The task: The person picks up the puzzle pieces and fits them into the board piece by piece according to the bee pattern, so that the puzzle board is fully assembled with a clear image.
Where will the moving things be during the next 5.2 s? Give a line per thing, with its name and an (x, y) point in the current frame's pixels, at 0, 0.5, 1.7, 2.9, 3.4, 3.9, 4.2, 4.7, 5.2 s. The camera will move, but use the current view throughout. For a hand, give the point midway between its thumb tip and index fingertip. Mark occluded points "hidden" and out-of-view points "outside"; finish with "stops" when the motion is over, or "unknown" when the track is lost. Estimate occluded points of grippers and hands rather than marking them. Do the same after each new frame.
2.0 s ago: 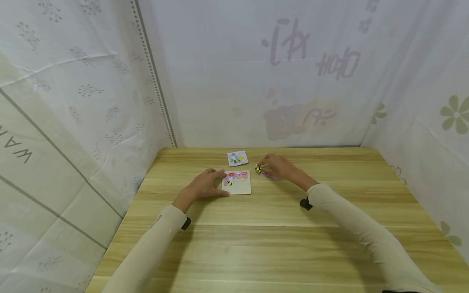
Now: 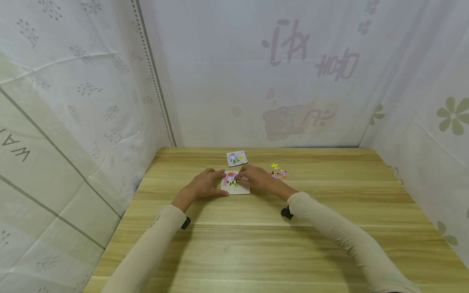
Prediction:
yellow bee face puzzle piece: (275, 166) (275, 166) (275, 166) hidden (275, 165) (273, 166) (272, 167) (271, 166) (265, 168)
right hand: (232, 183) (231, 184) (231, 183) (259, 168) (269, 168) (268, 167) (267, 167) (267, 168) (262, 168)

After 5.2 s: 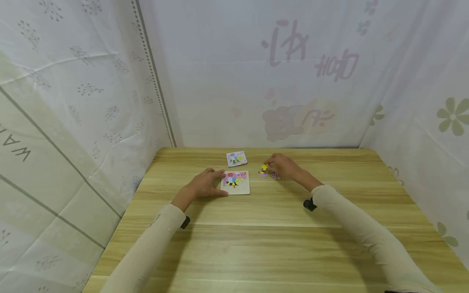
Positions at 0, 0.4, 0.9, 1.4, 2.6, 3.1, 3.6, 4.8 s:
yellow bee face puzzle piece: (265, 168) (258, 172) (250, 177) (243, 181) stops
right hand: (261, 168) (254, 173) (247, 178) (240, 182) (236, 185) (249, 178) (257, 177) (253, 181)

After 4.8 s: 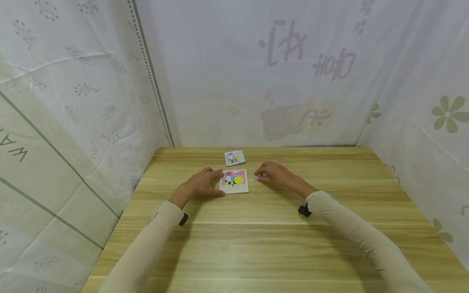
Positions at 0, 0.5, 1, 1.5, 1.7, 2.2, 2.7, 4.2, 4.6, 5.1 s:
pink puzzle piece with striped bee tail: (258, 177) (249, 178) (238, 181) (228, 186) stops
right hand: (252, 179) (243, 180) (232, 183) (224, 188) (222, 189) (221, 190) (219, 190) (263, 173) (267, 175) (262, 177)

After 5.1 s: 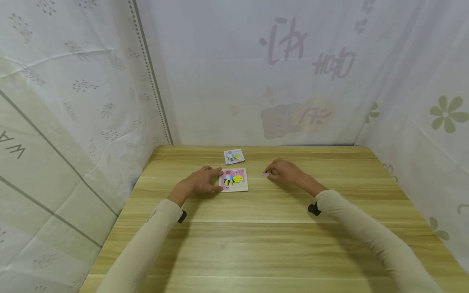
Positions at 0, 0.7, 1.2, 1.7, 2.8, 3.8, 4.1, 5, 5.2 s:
pink puzzle piece with black bee belly and legs: (267, 173) (258, 178) (255, 179) (249, 180) (235, 185) stops
right hand: (262, 176) (254, 179) (252, 180) (243, 181) (228, 187) (227, 187) (227, 188) (229, 190) (230, 188)

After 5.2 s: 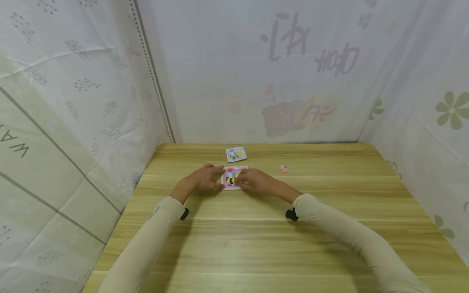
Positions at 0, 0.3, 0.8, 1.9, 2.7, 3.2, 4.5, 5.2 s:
pink corner puzzle piece with yellow spots: (284, 168) (284, 168) hidden (284, 170) (278, 172) (270, 174) (250, 179) (243, 183)
right hand: (232, 186) (240, 180) (258, 173) (278, 171) (272, 174) (264, 176) (244, 182) (238, 185)

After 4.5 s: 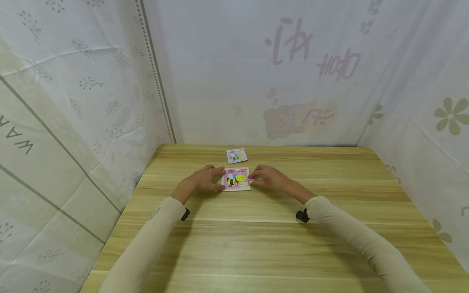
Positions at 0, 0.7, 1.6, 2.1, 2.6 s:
pink corner puzzle piece with yellow spots: (251, 180) (244, 184) stops

